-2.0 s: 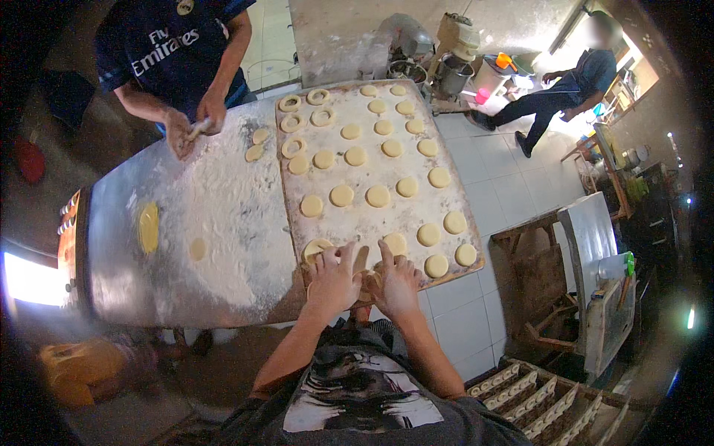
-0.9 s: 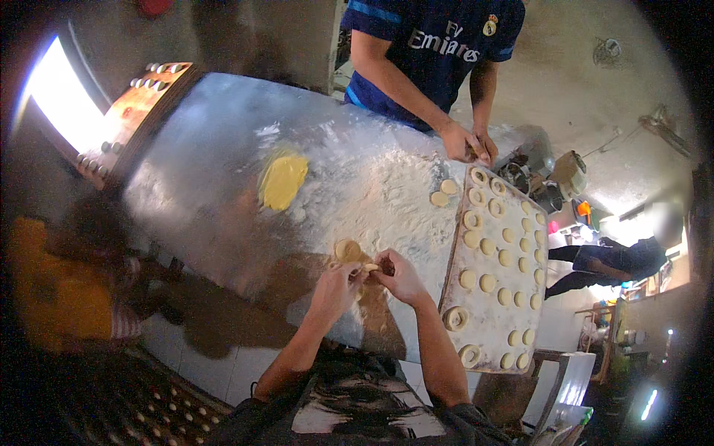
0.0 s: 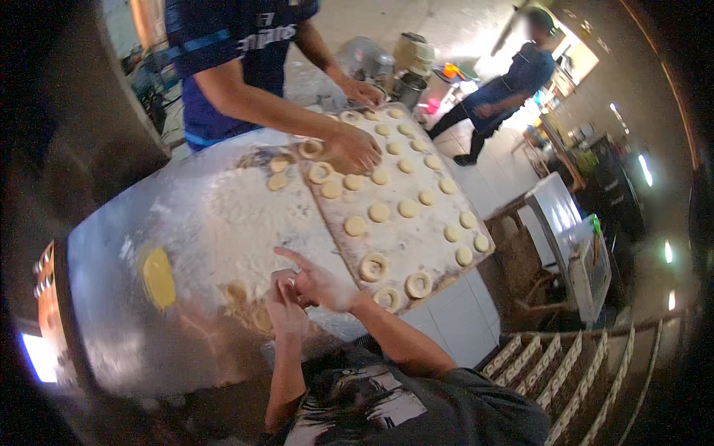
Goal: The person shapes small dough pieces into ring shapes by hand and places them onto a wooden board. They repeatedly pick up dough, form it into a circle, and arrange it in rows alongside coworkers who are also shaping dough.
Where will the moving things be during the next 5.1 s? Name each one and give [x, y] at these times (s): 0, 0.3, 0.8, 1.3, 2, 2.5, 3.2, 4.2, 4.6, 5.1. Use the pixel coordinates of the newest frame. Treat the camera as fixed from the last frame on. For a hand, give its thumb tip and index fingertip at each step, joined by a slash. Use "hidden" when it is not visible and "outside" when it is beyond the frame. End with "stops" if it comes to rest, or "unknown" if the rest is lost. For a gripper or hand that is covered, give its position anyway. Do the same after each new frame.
pale dough piece: [292, 285] [385, 271] [426, 247] [415, 252] [408, 252] stops
pale dough piece: hidden [266, 316] [266, 316] [266, 316] [266, 316] [262, 320] [281, 291] [475, 259] [470, 265] [449, 270]
left hand: [288, 284]/[291, 277] [355, 261]/[355, 254] [409, 247]/[407, 239] [402, 222]/[376, 210] [374, 262]/[359, 234] [277, 331]/[266, 334] [287, 292]/[267, 277] [449, 247]/[444, 243] [459, 251]/[449, 242] [432, 272]/[426, 237]
right hand: [304, 273]/[291, 252] [374, 258]/[361, 231] [417, 239]/[407, 221] [407, 227]/[410, 215] [384, 250]/[386, 229] [272, 316]/[271, 306] [288, 290]/[275, 270] [480, 245]/[457, 233] [472, 247]/[457, 234] [444, 269]/[460, 239]

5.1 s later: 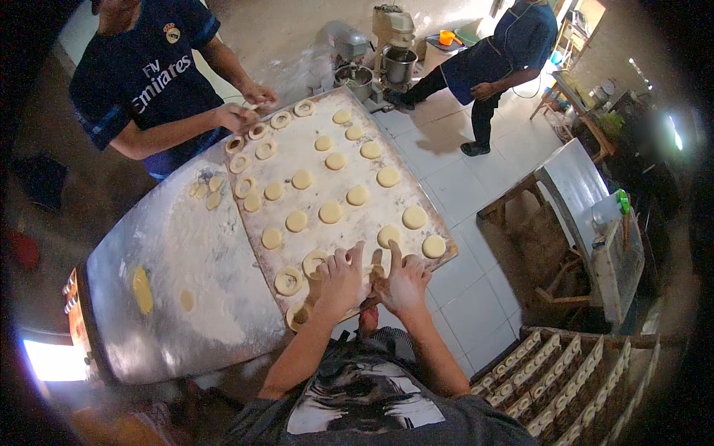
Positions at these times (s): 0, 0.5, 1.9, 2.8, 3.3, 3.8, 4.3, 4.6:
pale dough piece: [186, 300] [186, 300] [199, 292] [328, 234] [352, 246] stops
pale dough piece: [389, 236] [382, 238] hidden [183, 301] [183, 301] [183, 301] [184, 285] [184, 276]
pale dough piece: [407, 264] [409, 263] hidden [204, 323] stops
pale dough piece: [414, 217] [414, 217] [414, 217] [414, 217] [414, 217] [414, 213] [209, 260] hidden
pale dough piece: [330, 212] [330, 212] [330, 212] [330, 212] [330, 212] [321, 217] [191, 293] [189, 295]
left hand: [367, 282]/[355, 243] [398, 243]/[396, 230] [197, 285]/[198, 270] [334, 235]/[332, 223] [342, 220]/[318, 201] [342, 219]/[334, 200] [205, 285]/[198, 282] [208, 280]/[206, 277]
right hand: [381, 278]/[399, 241] [401, 260]/[413, 252] [208, 280]/[209, 262] [352, 231]/[342, 207] [356, 221]/[378, 197] [410, 211]/[423, 204] [223, 263]/[219, 254] [211, 267]/[217, 255]

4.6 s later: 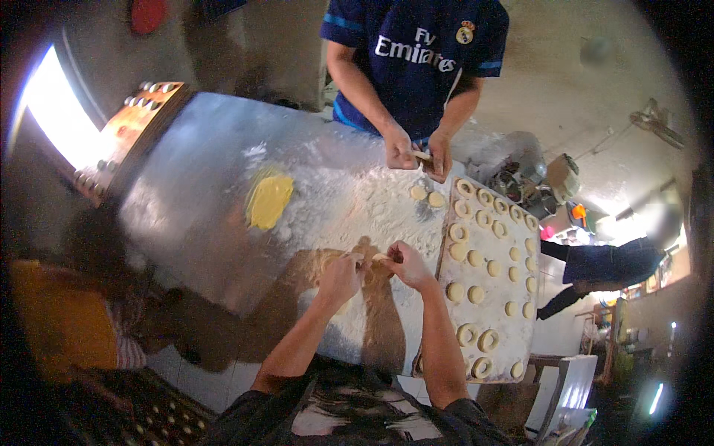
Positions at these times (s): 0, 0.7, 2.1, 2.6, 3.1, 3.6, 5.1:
pale dough piece: [377, 259] [401, 270] [529, 347] [518, 331] [508, 340] stops
pale dough piece: [331, 301] [331, 301] [331, 301] [331, 301] [331, 301] hidden [458, 308]
pale dough piece: [518, 369] [518, 369] [518, 369] [518, 369] [514, 347] [367, 236] [375, 272]
pale dough piece: [511, 309] [511, 309] [511, 309] [511, 309] [486, 298] [343, 268] hidden
left hand: [363, 267]/[359, 260] [387, 260]/[383, 240] [530, 332]/[526, 325] [505, 335]/[514, 309] [485, 305]/[487, 290] [352, 269]/[348, 262] [444, 283]/[446, 281]
right hand: [378, 260]/[388, 254] [396, 277]/[398, 253] [533, 338]/[530, 323] [505, 337]/[523, 330] [504, 348]/[511, 339] [362, 241]/[372, 234] [480, 293]/[472, 270]

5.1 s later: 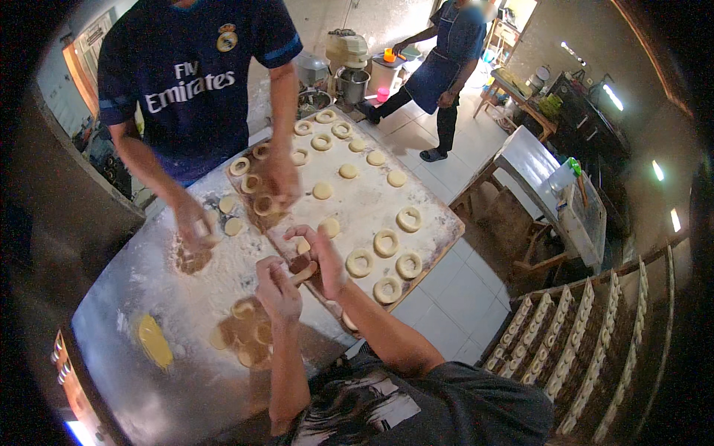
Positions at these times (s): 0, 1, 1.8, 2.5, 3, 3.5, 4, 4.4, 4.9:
pale dough piece: [302, 273] [428, 242] hidden hidden [430, 243] stops
pale dough piece: [243, 317] [243, 317] [269, 342] [226, 330] [264, 312] [389, 257] [453, 225] [441, 229] [449, 228]
left hand: [277, 265]/[278, 261] [418, 233]/[406, 205] [282, 352]/[275, 354] [227, 335]/[218, 332] [237, 311]/[237, 302] [358, 241]/[357, 236] [454, 207]/[444, 204] [442, 222]/[426, 196] [324, 276]/[307, 266]
right hand: [306, 240]/[285, 229] [427, 231]/[435, 210] [267, 331]/[260, 322] [225, 328]/[212, 302] [245, 295]/[232, 273] [380, 236]/[369, 215] [463, 207]/[449, 198] [445, 219]/[460, 201] [329, 267]/[319, 252]

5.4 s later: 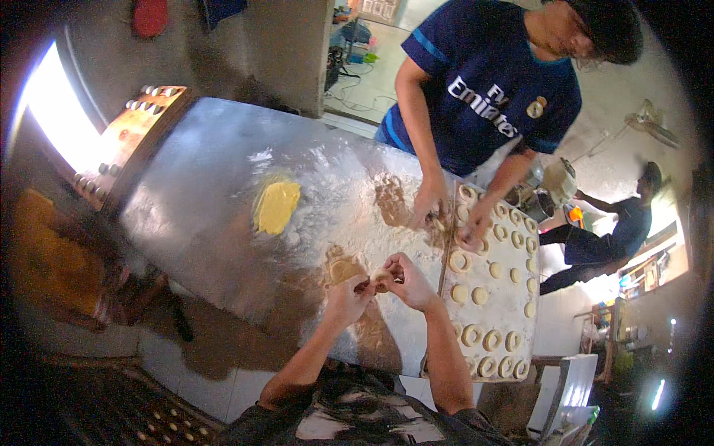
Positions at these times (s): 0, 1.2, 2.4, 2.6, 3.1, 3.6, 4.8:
pale dough piece: [340, 271] [340, 271] [340, 271] [340, 271] [340, 271] [368, 258] [475, 306]
pale dough piece: [379, 279] [505, 326] [529, 345] stops
pale dough piece: [480, 295] [480, 295] [480, 295] [481, 296] [392, 282] hidden [336, 273]
pale dough piece: [530, 310] [530, 310] [530, 310] [530, 310] [445, 274] [371, 297] [371, 297]
left hand: [372, 291]/[365, 281] [498, 311]/[493, 312] [527, 341]/[535, 318] [497, 305]/[495, 290] [410, 297]/[408, 278] [359, 257]/[355, 251] [461, 289]/[456, 287]
right hand: [381, 282]/[384, 268] [513, 318]/[505, 304] [516, 340]/[529, 331] [520, 319]/[527, 313] [444, 276]/[447, 262] [370, 260]/[378, 250] [495, 287]/[473, 277]

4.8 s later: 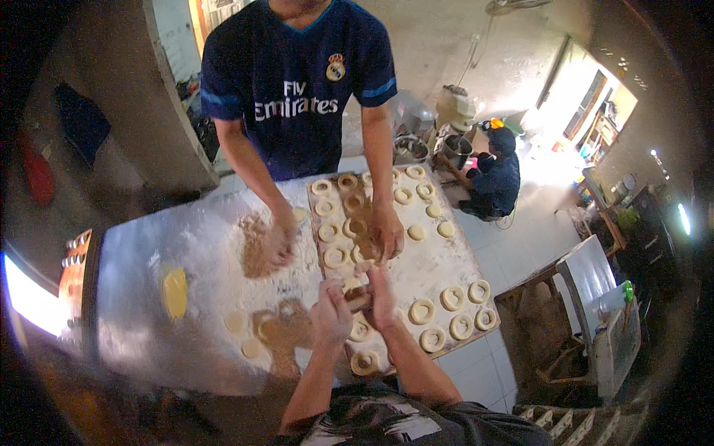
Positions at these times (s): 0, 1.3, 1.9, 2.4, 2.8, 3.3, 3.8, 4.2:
pale dough piece: [357, 294] hidden [385, 283] [385, 283] [385, 283] [385, 283] [385, 283] hidden
pale dough piece: [268, 328] [268, 328] [260, 323] [247, 319] [288, 292] [403, 284] [427, 270] [410, 275]
left hand: [332, 286]/[334, 284] [302, 302]/[290, 296] [261, 333]/[255, 326] [247, 308]/[233, 293] [289, 292]/[290, 284] [386, 274]/[386, 267] [424, 257]/[408, 243] [405, 277]/[392, 248]
right hand: [362, 267]/[342, 267] [358, 268]/[360, 256] [259, 327]/[261, 308] [257, 314]/[245, 298] [299, 289]/[292, 269] [413, 259]/[392, 256] [438, 244]/[418, 242] [410, 277]/[425, 248]

